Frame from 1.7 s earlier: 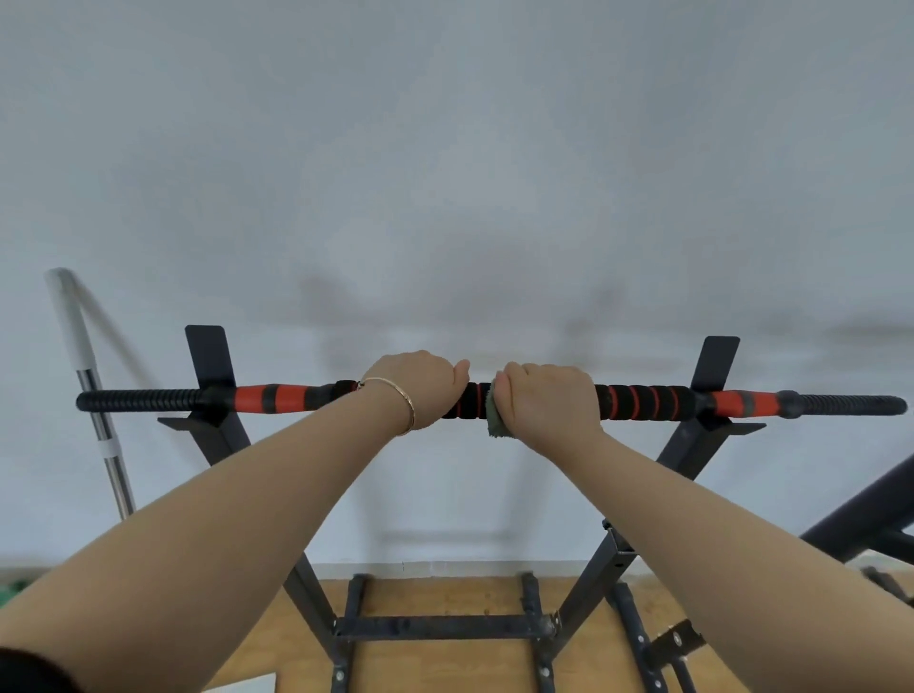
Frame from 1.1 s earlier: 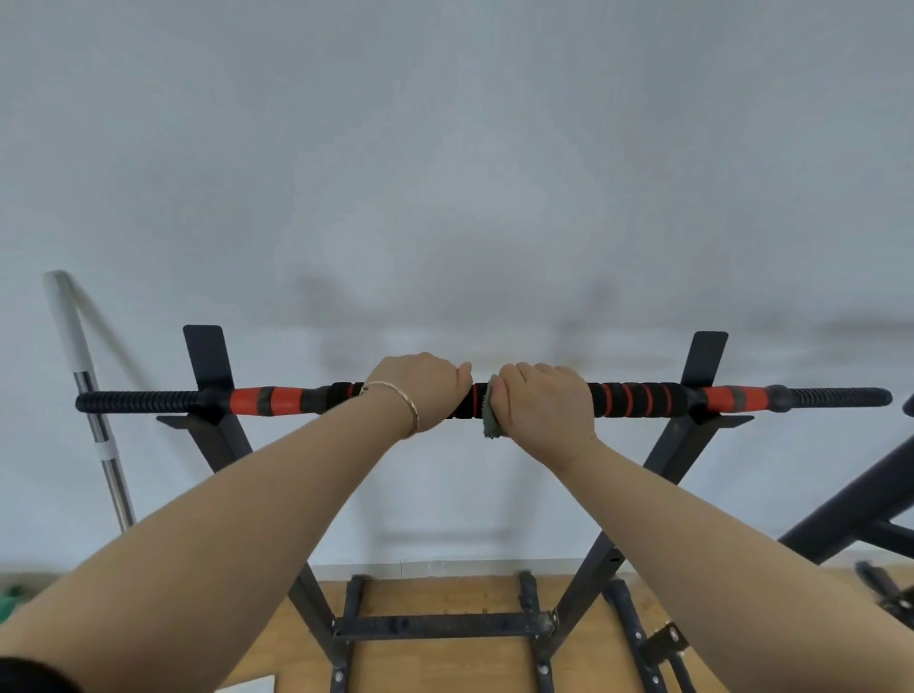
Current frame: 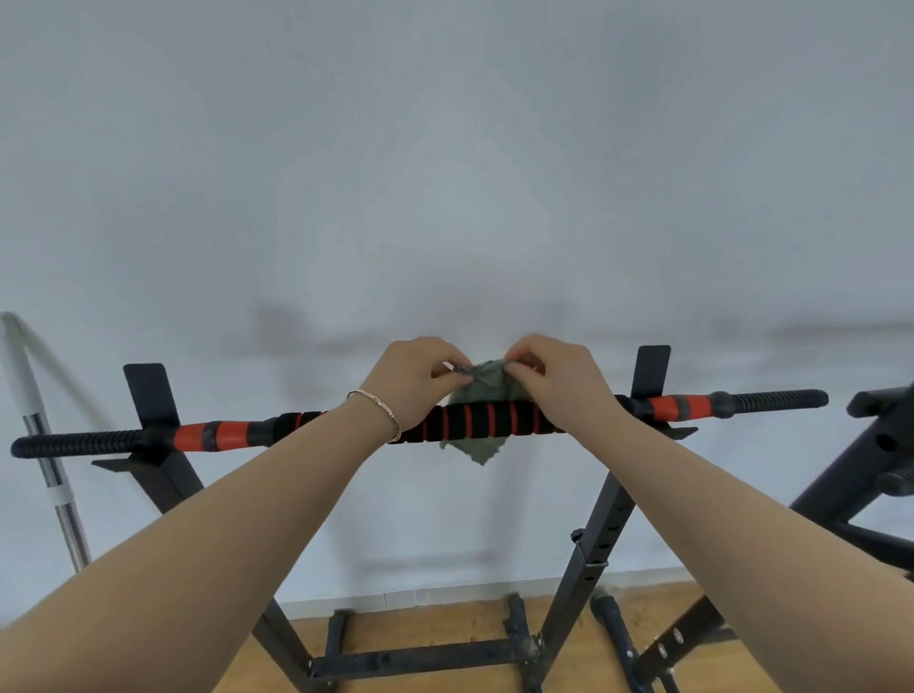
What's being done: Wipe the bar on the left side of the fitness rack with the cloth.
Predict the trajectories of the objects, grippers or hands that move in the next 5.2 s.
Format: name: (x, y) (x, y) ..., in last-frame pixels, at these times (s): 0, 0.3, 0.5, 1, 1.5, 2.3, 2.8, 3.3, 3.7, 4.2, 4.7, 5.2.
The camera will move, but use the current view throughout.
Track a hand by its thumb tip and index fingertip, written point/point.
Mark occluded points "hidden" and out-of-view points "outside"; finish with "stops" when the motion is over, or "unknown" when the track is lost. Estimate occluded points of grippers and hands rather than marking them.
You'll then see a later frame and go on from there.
green cloth: (484, 397) (531, 384) (527, 431) (513, 454) (503, 455) (511, 442) (503, 449) (504, 454) (526, 440) (523, 424) (535, 396) (569, 416)
left hand: (468, 372)/(468, 370) (508, 390)/(502, 390) (481, 379)/(475, 397) (434, 402)/(441, 381) (454, 401)/(430, 413) (428, 413)/(436, 395) (443, 385)/(418, 411) (445, 395)/(422, 424) (435, 409)/(406, 431) (486, 416)/(479, 399) (514, 383)/(514, 384) (529, 387)/(525, 380)
right hand: (510, 361)/(508, 365) (552, 373)/(550, 374) (548, 405)/(549, 409) (507, 411)/(522, 416) (504, 395)/(522, 423) (506, 386)/(520, 405) (527, 411)/(525, 416) (517, 395)/(522, 420) (492, 390)/(515, 400) (547, 421)/(540, 394) (560, 373)/(548, 377) (598, 413)/(583, 395)

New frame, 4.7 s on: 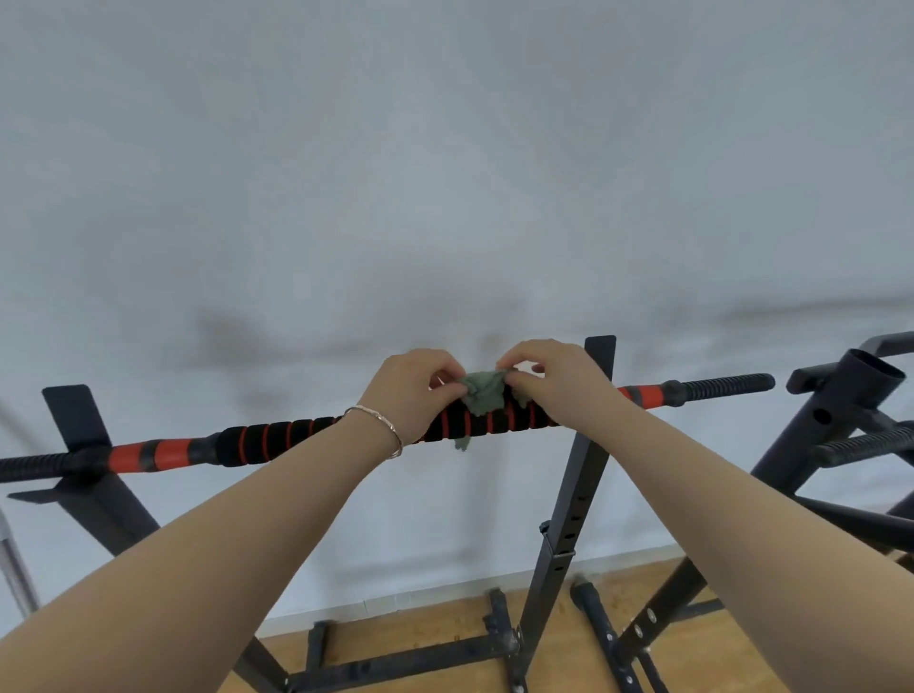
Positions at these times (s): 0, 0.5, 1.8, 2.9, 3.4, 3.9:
green cloth: (484, 393) (517, 411) (506, 439) (491, 446) (499, 428) (507, 410)
left hand: (461, 381)/(462, 383) (477, 385)/(474, 378) (414, 407)/(413, 407) (419, 403)/(416, 405) (455, 409)/(448, 400) (488, 410)/(477, 387)
right hand: (508, 369)/(496, 373) (545, 407)/(531, 389) (476, 378)/(499, 396) (492, 399)/(499, 411) (472, 374)/(510, 403) (527, 430)/(539, 407)

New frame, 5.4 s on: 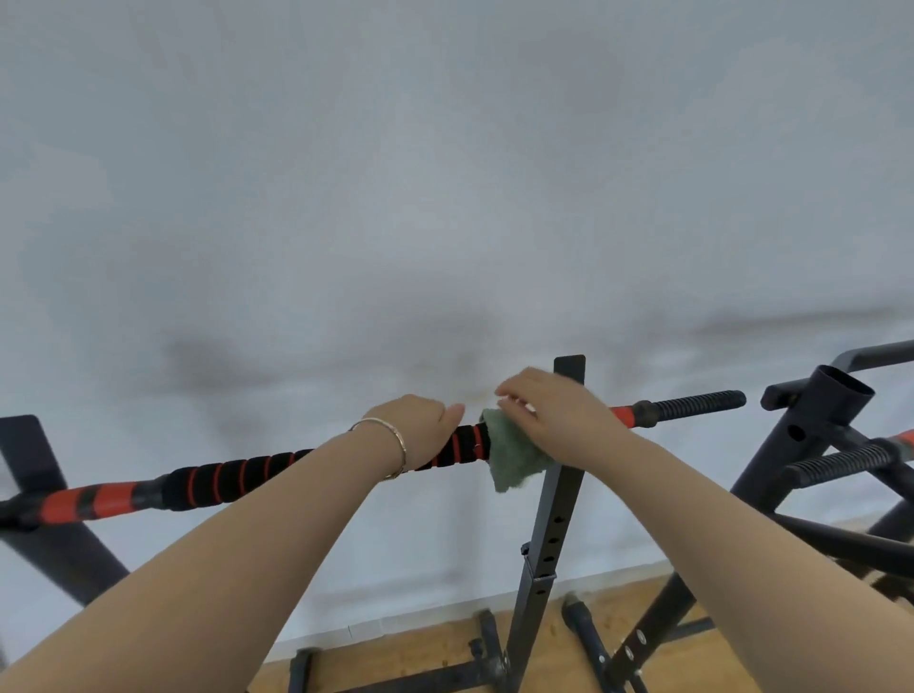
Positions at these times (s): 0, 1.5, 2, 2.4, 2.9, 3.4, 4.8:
green cloth: (511, 450) (479, 467) (453, 463) (437, 468) (442, 456) (452, 460) (453, 420)
black and red barbell bar: (378, 457) (365, 456) stops
left hand: (442, 408)/(433, 423) (388, 438)/(380, 450) (385, 410)/(380, 442) (359, 440)/(357, 458) (361, 435)/(352, 446) (376, 437)/(369, 440) (447, 425)/(450, 409)
right hand: (503, 397)/(498, 396) (460, 407)/(481, 425) (421, 381)/(429, 413) (446, 421)/(456, 436) (463, 429)/(452, 422) (452, 411)/(455, 420) (480, 416)/(479, 395)

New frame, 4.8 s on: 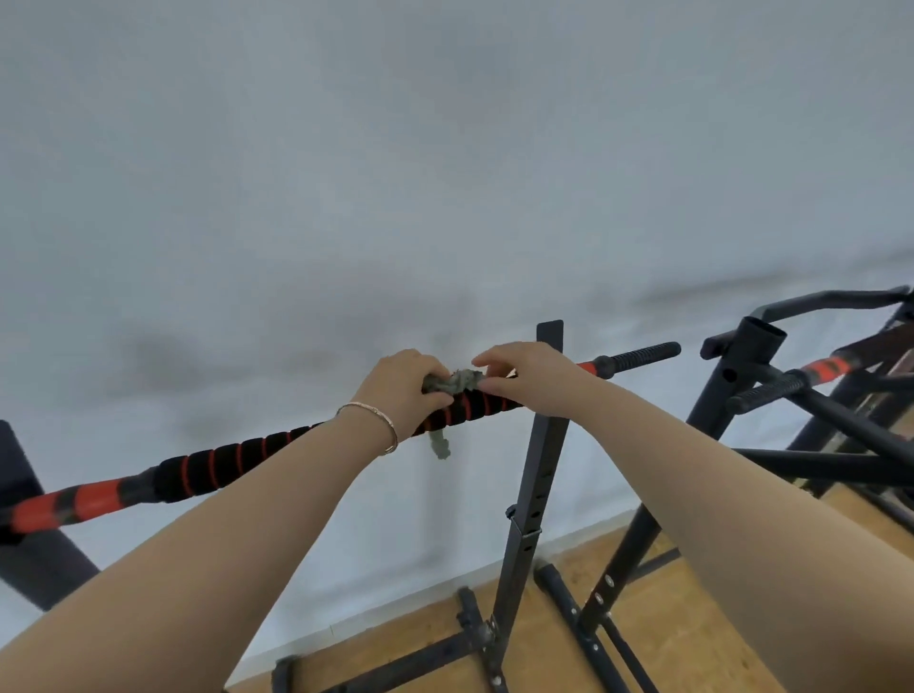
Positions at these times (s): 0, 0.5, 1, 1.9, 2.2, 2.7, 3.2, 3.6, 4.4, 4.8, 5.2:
green cloth: (453, 387) (462, 348) (470, 343) (520, 392) (507, 405) (520, 393) (517, 399) (516, 409) (509, 397) (551, 371) (531, 389)
black and red barbell bar: (371, 429) (371, 429) (371, 429) (343, 433) (349, 431) (355, 426) (358, 426) stops
left hand: (448, 392)/(449, 378) (447, 322)/(451, 306) (438, 332)/(446, 320) (536, 398)/(496, 385) (530, 366)/(493, 397) (529, 399)/(491, 391) (535, 394)/(487, 390) (526, 378)/(490, 386) (462, 369)/(458, 376) (495, 371)/(494, 371) (497, 370)/(489, 389)
right hand: (479, 380)/(474, 363) (478, 357)/(456, 330) (507, 319)/(487, 322) (574, 365)/(558, 362) (597, 371)/(598, 375) (569, 363)/(596, 378) (579, 380)/(578, 369) (554, 370)/(590, 375) (514, 388)/(504, 369) (547, 339)/(559, 351) (540, 379)/(518, 371)

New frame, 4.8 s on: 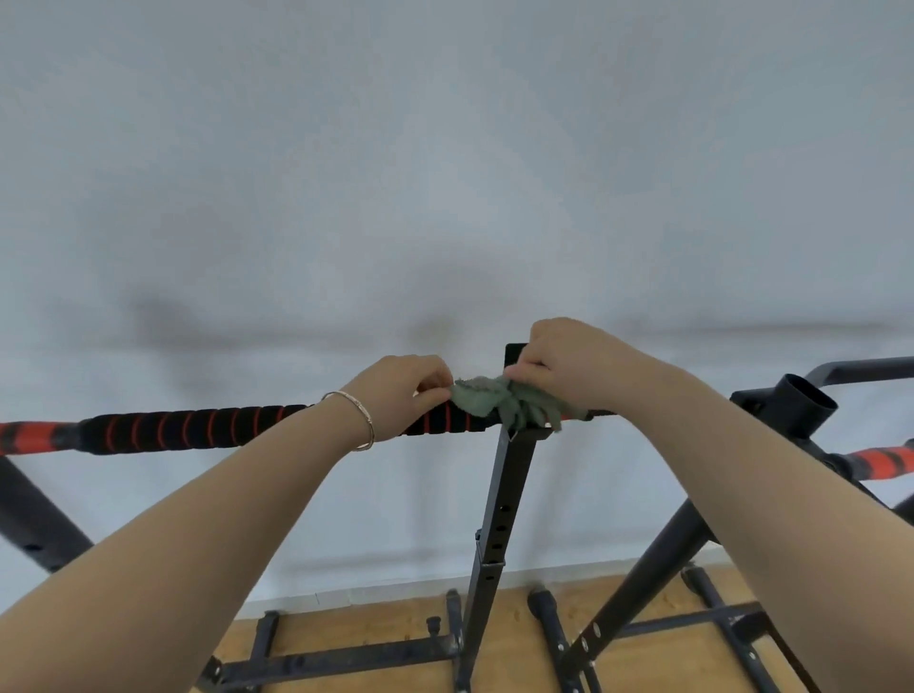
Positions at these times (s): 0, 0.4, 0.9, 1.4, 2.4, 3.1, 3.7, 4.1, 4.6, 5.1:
green cloth: (507, 400) (485, 415) (519, 401) (527, 409) (530, 413) (550, 400) (566, 400) (589, 388) (585, 411) (586, 390)
black and red barbell bar: (286, 424) (282, 425) (290, 387) (296, 400) (277, 404) (277, 403) (290, 399) (310, 391) (298, 401) (299, 396)
left hand: (444, 388)/(448, 388) (450, 387)/(441, 407) (424, 323)/(413, 367) (415, 378)/(429, 366) (499, 395)/(480, 375) (495, 384)/(469, 377) (536, 378)/(502, 383) (549, 372)/(517, 364) (553, 376)/(511, 393) (545, 366)/(504, 382)
right hand: (503, 364)/(523, 378) (494, 407)/(476, 392) (488, 356)/(487, 330) (480, 403)/(515, 392) (520, 355)/(554, 366) (525, 347)/(562, 364) (562, 346)/(584, 353) (565, 321)/(596, 356) (572, 352)/(596, 359) (576, 329)/(593, 344)

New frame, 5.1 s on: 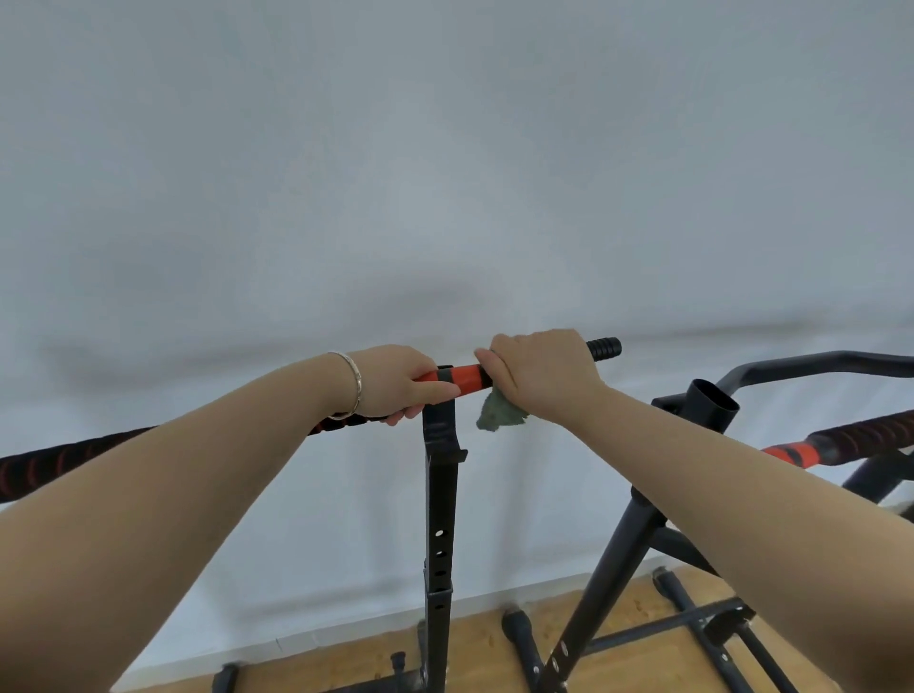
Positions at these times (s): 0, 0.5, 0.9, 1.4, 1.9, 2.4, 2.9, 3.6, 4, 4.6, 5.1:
green cloth: (500, 409) (491, 446) (510, 438) (512, 442) (503, 447) (518, 437) (503, 453) (538, 445) (541, 447) (548, 441) (565, 432)
black and red barbell bar: (186, 439) (190, 464) (200, 450) (202, 471) (208, 471) (209, 467) (235, 459) (248, 455) (253, 456) (257, 452) (263, 450)
left hand: (454, 389)/(416, 406) (468, 425)/(442, 418) (464, 399)/(437, 409) (465, 438)/(433, 438) (465, 430)/(439, 440) (527, 428)/(508, 369) (542, 436)/(508, 425) (553, 433)/(530, 428) (562, 436)/(538, 427) (577, 430)/(550, 420) (579, 385)/(557, 411)
right hand: (484, 350)/(508, 362) (470, 380)/(503, 408) (496, 365)/(522, 388) (483, 387)/(503, 421) (509, 455)/(502, 428) (531, 437)/(515, 390) (562, 400)/(581, 428) (563, 395)/(576, 427) (571, 397)/(575, 433) (594, 384)/(590, 428) (613, 378)/(602, 414)

